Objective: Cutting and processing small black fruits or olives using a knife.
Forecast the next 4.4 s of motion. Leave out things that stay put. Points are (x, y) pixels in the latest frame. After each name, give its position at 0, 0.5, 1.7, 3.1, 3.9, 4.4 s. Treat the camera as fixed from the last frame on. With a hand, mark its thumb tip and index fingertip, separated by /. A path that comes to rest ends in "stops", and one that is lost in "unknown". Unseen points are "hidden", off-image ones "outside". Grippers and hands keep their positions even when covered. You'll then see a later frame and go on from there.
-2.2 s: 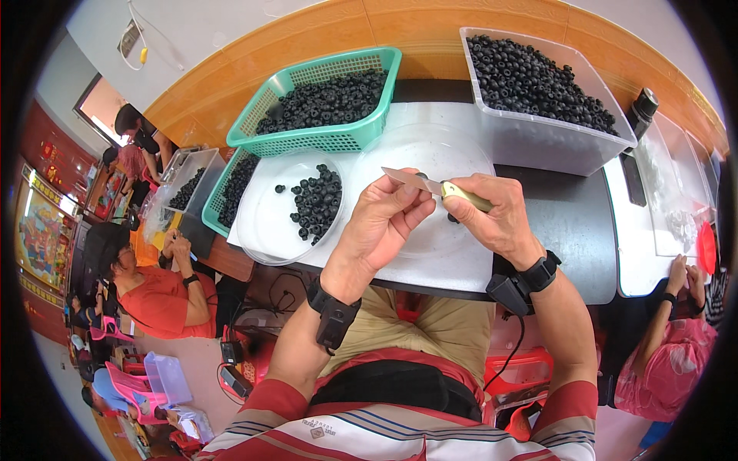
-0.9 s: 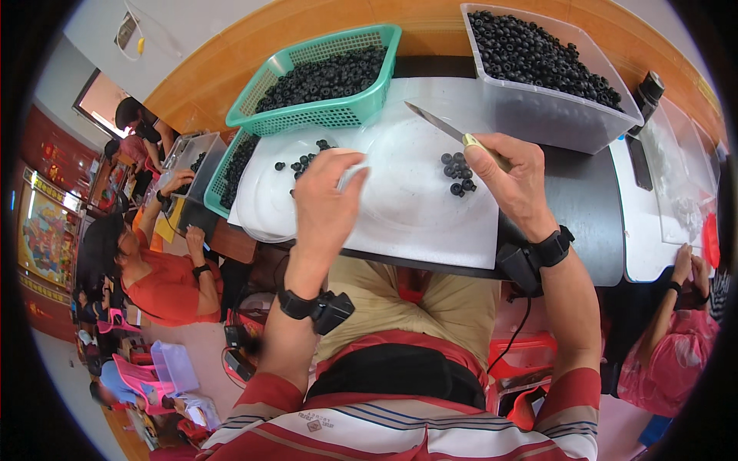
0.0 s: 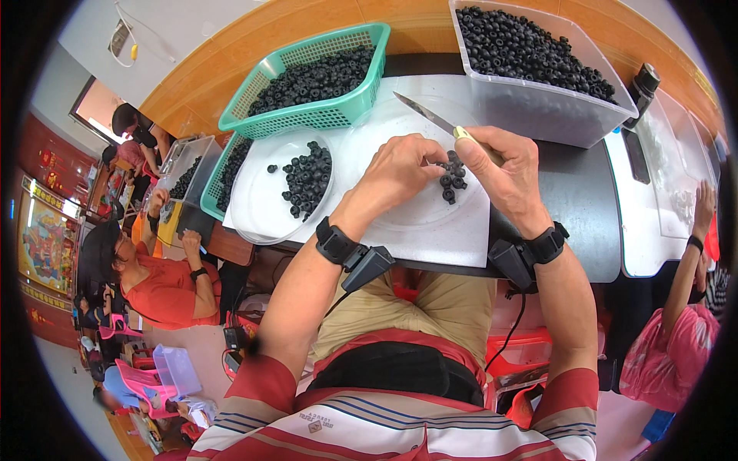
paring knife with yellowish handle: (457, 131) (455, 133) (436, 154) (460, 132) stops
small black olive: (442, 166) (430, 162) (416, 140) (310, 165) hidden hidden
left hand: (440, 172)/(439, 158) (428, 174)/(435, 157) (397, 151)/(411, 137) (312, 175)/(307, 162) (293, 219)/(268, 209) (268, 228)/(258, 229)
right hand: (457, 146)/(456, 139) (456, 147)/(458, 139) (440, 168)/(441, 153) (461, 145)/(463, 141) stops

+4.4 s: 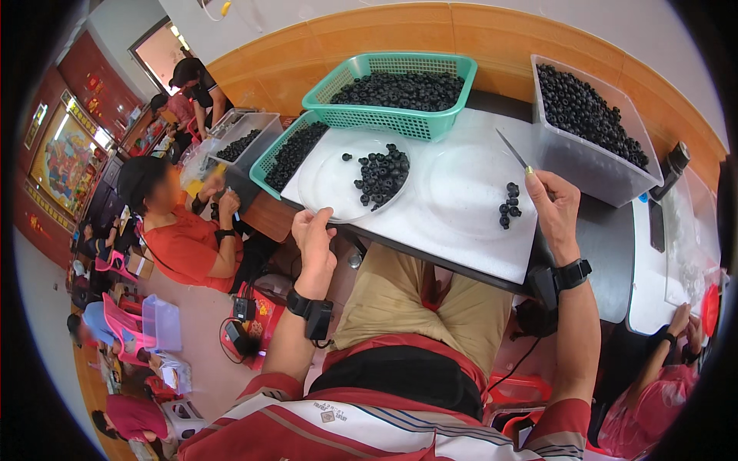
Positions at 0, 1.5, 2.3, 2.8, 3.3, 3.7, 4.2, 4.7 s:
clear round plastic plate: (353, 173) (321, 57) (343, 47) (359, 53) (351, 53) (331, 53) (330, 114) (349, 172)
pile of black olives: (382, 175) (343, 70) hidden hidden hidden hidden hidden hidden
left hand: (326, 209)/(315, 209) (284, 74)/(285, 85) (311, 59)/(310, 62) (325, 65)/(323, 67) (317, 64)/(318, 61) (295, 69)/(292, 75) (275, 155)/(275, 163) (306, 204)/(294, 197)

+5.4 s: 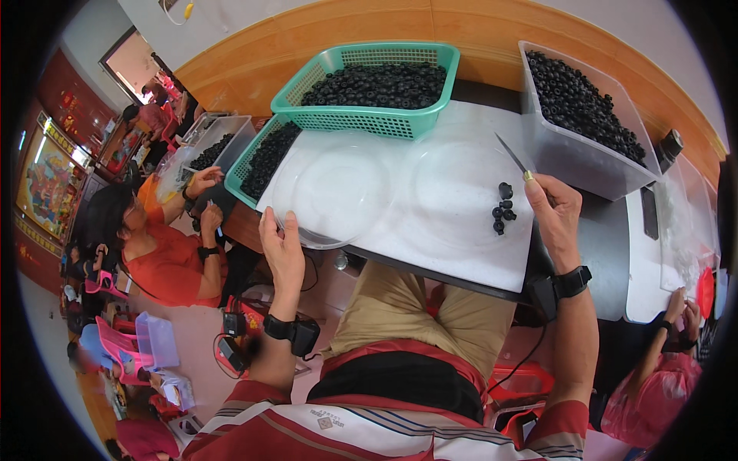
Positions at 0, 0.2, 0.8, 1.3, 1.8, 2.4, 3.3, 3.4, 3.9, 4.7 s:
paring knife with yellowish handle: (527, 174) (526, 173) (524, 165) (521, 167) (523, 166) (523, 167) (532, 180) (529, 181) (516, 186) (521, 180)
left hand: (290, 216)/(269, 208) (297, 221)/(273, 208) (489, 226)/(497, 211) (492, 229)/(503, 218) (496, 226)/(499, 218) (496, 229)/(499, 222) (493, 186)/(498, 179) (492, 183)/(497, 176) (491, 169)/(499, 167) (487, 177)/(501, 177)
right hand: (527, 183)/(524, 181) (527, 182)/(524, 181) (526, 175)/(522, 175) (522, 175)/(520, 175) (525, 174)/(521, 175) (527, 177)/(526, 177) (533, 190)/(532, 184) (531, 189)/(530, 183) (513, 199)/(515, 188) (520, 191)/(524, 182)

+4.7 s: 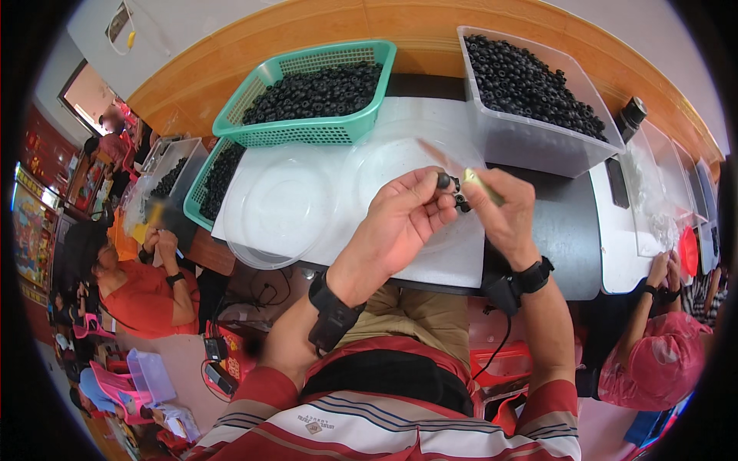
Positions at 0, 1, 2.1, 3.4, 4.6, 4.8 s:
paring knife with yellowish handle: (466, 174) (477, 166) (476, 166) (458, 188) (477, 174) (475, 172)
small black olive: (443, 180) (300, 205) stops
small black olive: hidden hidden (455, 194) (444, 176) (338, 179) (309, 192)
left hand: (427, 177)/(442, 174) (314, 202)/(310, 188) (449, 205)/(452, 193) (429, 177)/(434, 176) (335, 186)/(330, 176) (309, 196)/(301, 187)
right hand: (466, 186)/(470, 174) (476, 179)/(476, 173) (476, 178)/(474, 172) (460, 201)/(461, 189) (479, 185)/(474, 180) (476, 186)/(474, 178)

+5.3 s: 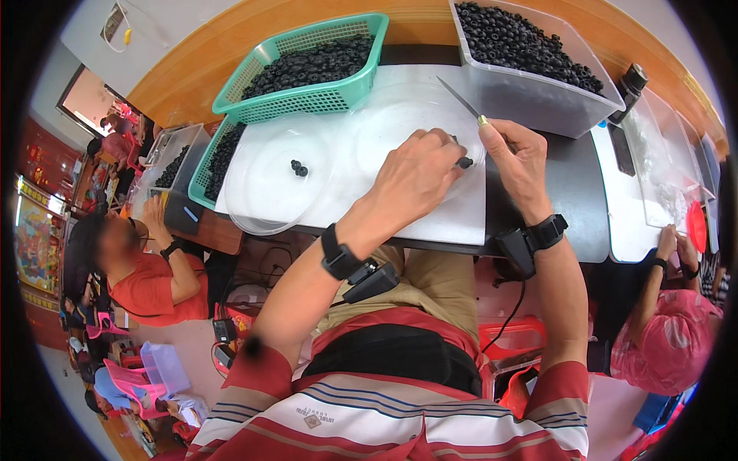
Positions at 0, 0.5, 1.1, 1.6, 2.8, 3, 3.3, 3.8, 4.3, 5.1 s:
paring knife with yellowish handle: (481, 119) (482, 118) (477, 126) (463, 141) (484, 124) (485, 125) (482, 125) (483, 122) (482, 123) (476, 135)
small black olive: hidden hidden (452, 141) (438, 120) (415, 144) (352, 151) (309, 167) (313, 162) stops
small black olive: hidden hidden hidden hidden hidden hidden hidden (459, 156) (465, 150) (467, 140)
left hand: (456, 171)/(455, 156) (457, 170)/(462, 161) (447, 146)/(451, 139) (421, 128)/(435, 127) (400, 146)/(412, 135) (353, 156)/(350, 145) (304, 166)/(297, 153) (452, 166)/(453, 151) (463, 159)/(461, 148) (459, 142)/(469, 136)
right hand: (482, 129)/(480, 127) (484, 129)/(481, 126) (477, 138)/(476, 133) (463, 153)/(465, 142) (484, 134)/(484, 129) (484, 135)/(484, 129) (482, 135)/(482, 131) (485, 132)/(483, 128) (484, 134)/(482, 129) (475, 147)/(471, 139)

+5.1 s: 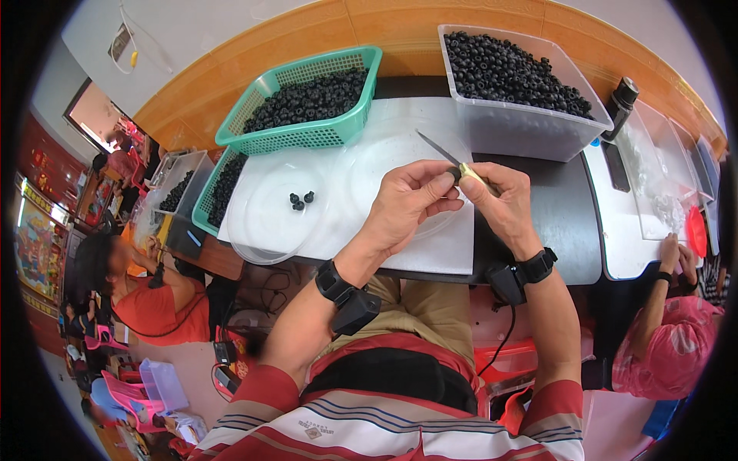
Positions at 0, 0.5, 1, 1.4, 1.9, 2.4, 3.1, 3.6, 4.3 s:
paring knife with yellowish handle: (462, 168) (457, 175) (469, 164) (458, 183) (466, 169) (460, 189) (470, 171) (474, 166) (474, 163)
small black olive: (453, 174) (440, 164) (445, 178) (429, 170) (438, 185) (432, 174) (337, 187) (324, 200) (307, 218)
left hand: (445, 177)/(455, 170) (426, 167)/(435, 161) (431, 181)/(441, 173) (418, 176)/(429, 168) (423, 187)/(435, 177) (416, 179)/(426, 169) (335, 193)/(332, 183) (372, 193)/(366, 182) (443, 184)/(443, 173)
right hand: (460, 181)/(458, 173) (455, 190)/(457, 177) (465, 180)/(468, 169) (459, 195)/(460, 184) (464, 185)/(467, 174) (461, 201)/(461, 188) (469, 182)/(469, 174) (473, 176)/(474, 170) (474, 174)/(474, 168)

